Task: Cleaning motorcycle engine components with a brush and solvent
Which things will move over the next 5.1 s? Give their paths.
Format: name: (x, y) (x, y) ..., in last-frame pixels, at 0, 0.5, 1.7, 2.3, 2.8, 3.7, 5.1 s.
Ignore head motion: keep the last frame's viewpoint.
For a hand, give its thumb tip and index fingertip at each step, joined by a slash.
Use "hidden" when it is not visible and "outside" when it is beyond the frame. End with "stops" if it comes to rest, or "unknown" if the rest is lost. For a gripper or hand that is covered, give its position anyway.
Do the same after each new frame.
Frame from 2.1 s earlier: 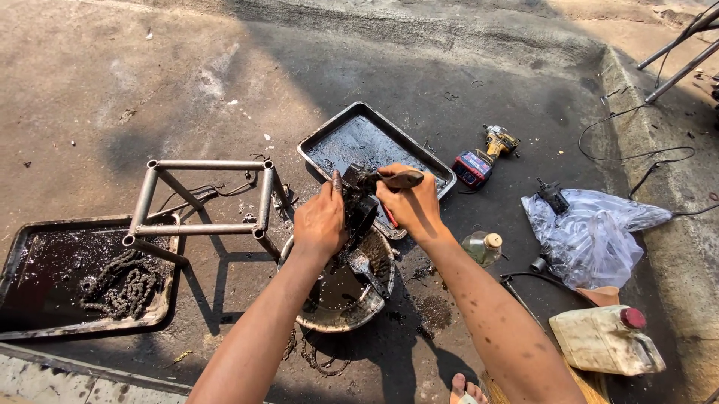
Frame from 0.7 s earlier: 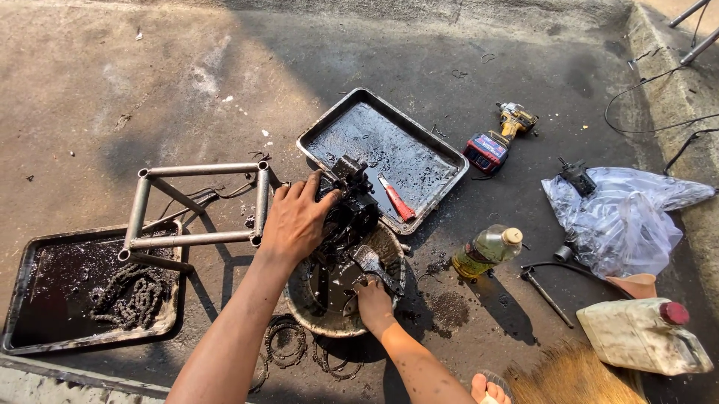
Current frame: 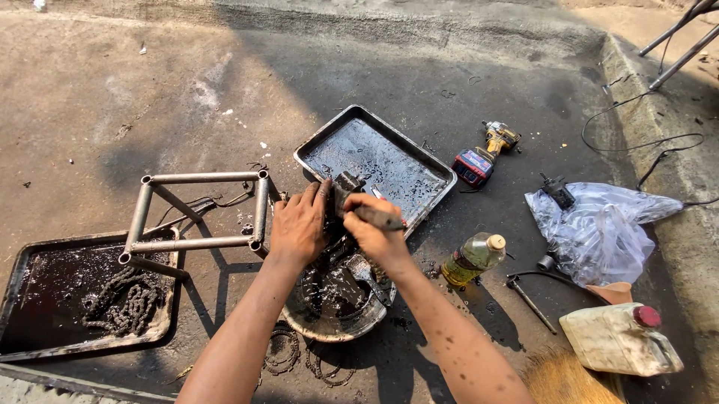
paintbrush with dark wooden handle: (367, 212) (375, 200) (372, 243) (372, 235) (376, 277) (379, 233) (389, 215)
left hand: (308, 226)/(325, 185) (315, 220)/(329, 188) (319, 214)/(332, 186) (322, 206)/(333, 182) (315, 217)/(336, 181) (317, 218)/(324, 186) (323, 213)/(334, 190)
right hand: (347, 219)/(344, 211) (351, 217)/(346, 211) (346, 244)/(348, 239) (346, 237)/(349, 232) (360, 284)/(355, 277) (359, 241)/(353, 227) (373, 223)/(363, 217)

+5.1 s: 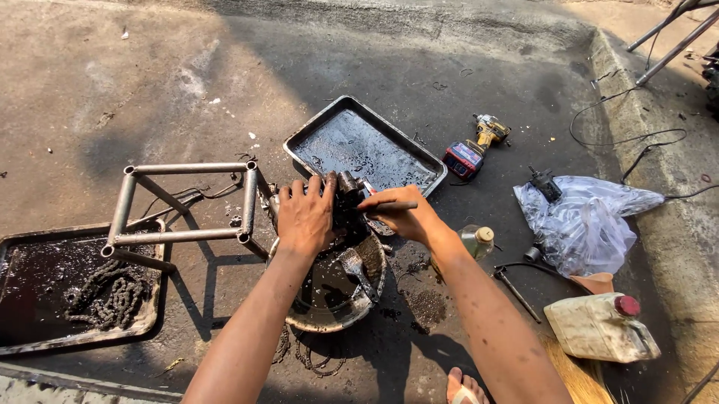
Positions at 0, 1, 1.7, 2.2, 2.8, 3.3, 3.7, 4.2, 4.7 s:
black greasy engine part: (340, 217) (337, 211) (337, 213) (335, 220) (330, 218) stops
paintbrush with dark wooden handle: (383, 206) (390, 206) (340, 304) (377, 228) (385, 225) (380, 223) (376, 226) (378, 221) (379, 220)
left hand: (316, 204)/(327, 181) (321, 219)/(322, 175) (316, 215)/(317, 170) (312, 212)/(320, 186) (317, 218)/(309, 190) (323, 218)/(307, 192) (307, 215)/(306, 196) (308, 219)/(301, 195) (299, 214)/(299, 198)
right hand: (367, 214)/(357, 209) (378, 216)/(371, 209) (334, 307)/(328, 304) (363, 230)/(360, 227) (370, 230)/(364, 224) (365, 228)/(361, 224) (364, 229)/(358, 224) (367, 229)/(360, 223) (366, 229)/(358, 218)

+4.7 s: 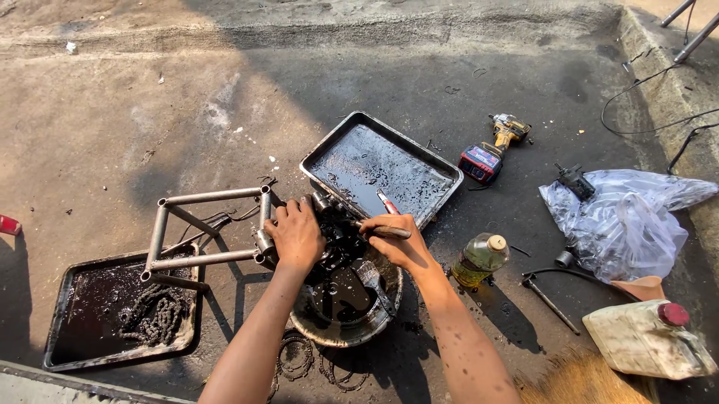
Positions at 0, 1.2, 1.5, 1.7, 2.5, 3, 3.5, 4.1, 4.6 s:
black greasy engine part: (334, 233) (329, 233) (327, 231) (322, 230) (321, 231) (323, 229) (324, 224) (323, 214) (322, 217)
paintbrush with dark wooden handle: (380, 230) (364, 240) (370, 232) (366, 227) (352, 287) (341, 314) (344, 331) (338, 315) (338, 315)
red utility knife: (390, 206) (390, 206) (390, 206) (390, 206) (390, 206) (390, 206) (390, 206) (389, 206) (405, 244)
left hand: (305, 230)/(304, 213) (312, 239)/(310, 201) (306, 233)/(311, 190) (299, 227)/(309, 188) (303, 236)/(296, 192) (294, 226)/(308, 188) (297, 231)/(301, 180) (290, 240)/(297, 182) (292, 237)/(297, 179)
right hand: (367, 240)/(357, 230) (361, 239)/(345, 241) (359, 235)/(347, 236) (354, 232)/(345, 232) (348, 294)/(343, 287) (353, 319)/(342, 306) (357, 329)/(339, 325) (397, 227)/(396, 225) (415, 248)/(415, 250)

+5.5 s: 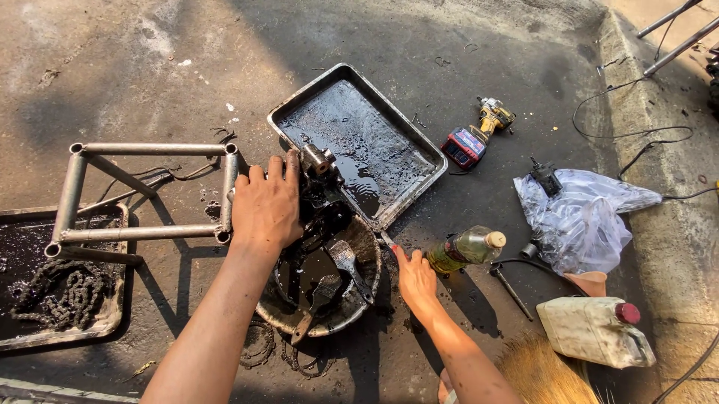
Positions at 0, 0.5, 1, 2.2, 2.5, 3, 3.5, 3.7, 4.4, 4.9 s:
black greasy engine part: (316, 204) (324, 203) (331, 201) (331, 207) (329, 208) (329, 207) (328, 209) (328, 208) (327, 206) (331, 211)
red utility knife: (394, 249) (397, 233) (407, 244) (366, 255) (371, 262) (366, 264) (358, 276) (357, 272) (367, 270) (359, 282)
left hand: (283, 214)/(289, 152) (288, 206)/(302, 159) (292, 211)/(307, 154) (293, 202)/(317, 157) (292, 225)/(310, 158) (291, 207)/(313, 154) (286, 219)/(308, 153) (286, 219)/(310, 153) (284, 217)/(307, 154) (289, 214)/(314, 155)
right hand: (407, 267)/(399, 250) (403, 240)/(399, 239) (412, 255)/(411, 256) (363, 268)/(358, 241) (367, 266)/(360, 243) (361, 269)/(358, 243) (340, 283)/(345, 255) (338, 283)/(344, 257) (340, 278)/(342, 252) (333, 281)/(341, 255)

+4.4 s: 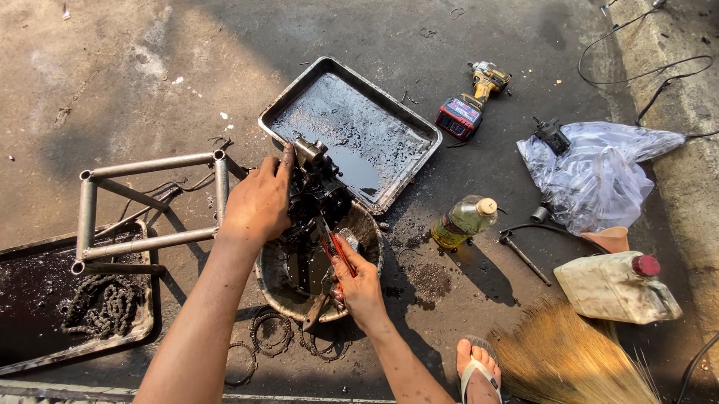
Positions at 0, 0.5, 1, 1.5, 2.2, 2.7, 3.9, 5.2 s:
black greasy engine part: (312, 195) (317, 200) (319, 199) (334, 199) (337, 186) (337, 184) (333, 197) (353, 208)
paintbrush with dark wooden handle: (321, 297) (321, 297) (321, 297) (321, 297) (321, 297) (321, 297) (322, 283) (355, 220)
red utility knife: (338, 249) (334, 259) (330, 252) (346, 251) (408, 224) (408, 227) (425, 275) (425, 275)
left hand: (272, 212)/(286, 148) (276, 209)/(292, 147) (277, 209)/(293, 146) (304, 189)/(316, 142) (305, 182)/(319, 137) (304, 182)/(319, 137) (303, 192)/(322, 144) (325, 204)/(336, 158)
right hand: (335, 264)/(334, 239) (329, 267)/(333, 242) (330, 271)/(335, 243) (347, 270)/(354, 243) (404, 235)/(413, 217) (418, 244)/(411, 229) (329, 284)/(332, 269) (362, 179)/(359, 175)

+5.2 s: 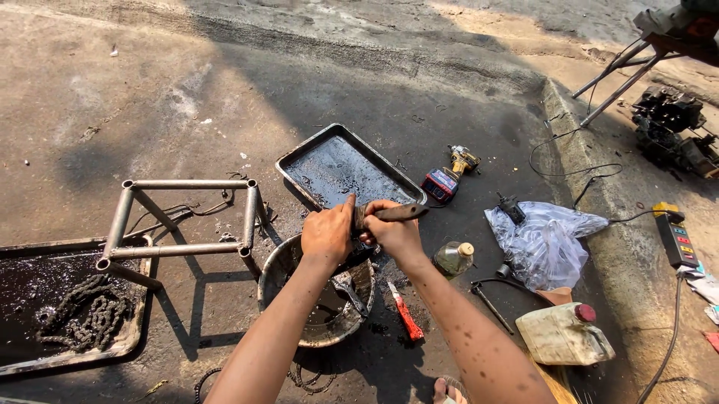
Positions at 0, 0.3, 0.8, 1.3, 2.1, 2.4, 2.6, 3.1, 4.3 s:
black greasy engine part: (357, 237) (356, 234) (356, 236) (357, 237) (355, 243) (348, 246) (352, 243) (351, 230) (322, 234)
paintbrush with dark wooden handle: (390, 214) (400, 200) (402, 208) (391, 215) (392, 212) (381, 224) (388, 219) (352, 293) (369, 235)
left hand: (336, 230)/(350, 195) (336, 228)/(353, 201) (339, 224)/(351, 202) (338, 224)/(353, 202) (329, 230)/(341, 184) (330, 230)/(340, 182) (326, 227)/(340, 184) (338, 219)/(347, 195) (308, 215)/(315, 198)
right hand: (374, 210)/(372, 206) (383, 208)/(380, 206) (386, 214)/(384, 211) (379, 221)/(377, 218) (368, 220)/(366, 216) (356, 233)/(349, 225) (365, 221)/(358, 213) (344, 305)/(338, 295) (350, 244)/(342, 238)

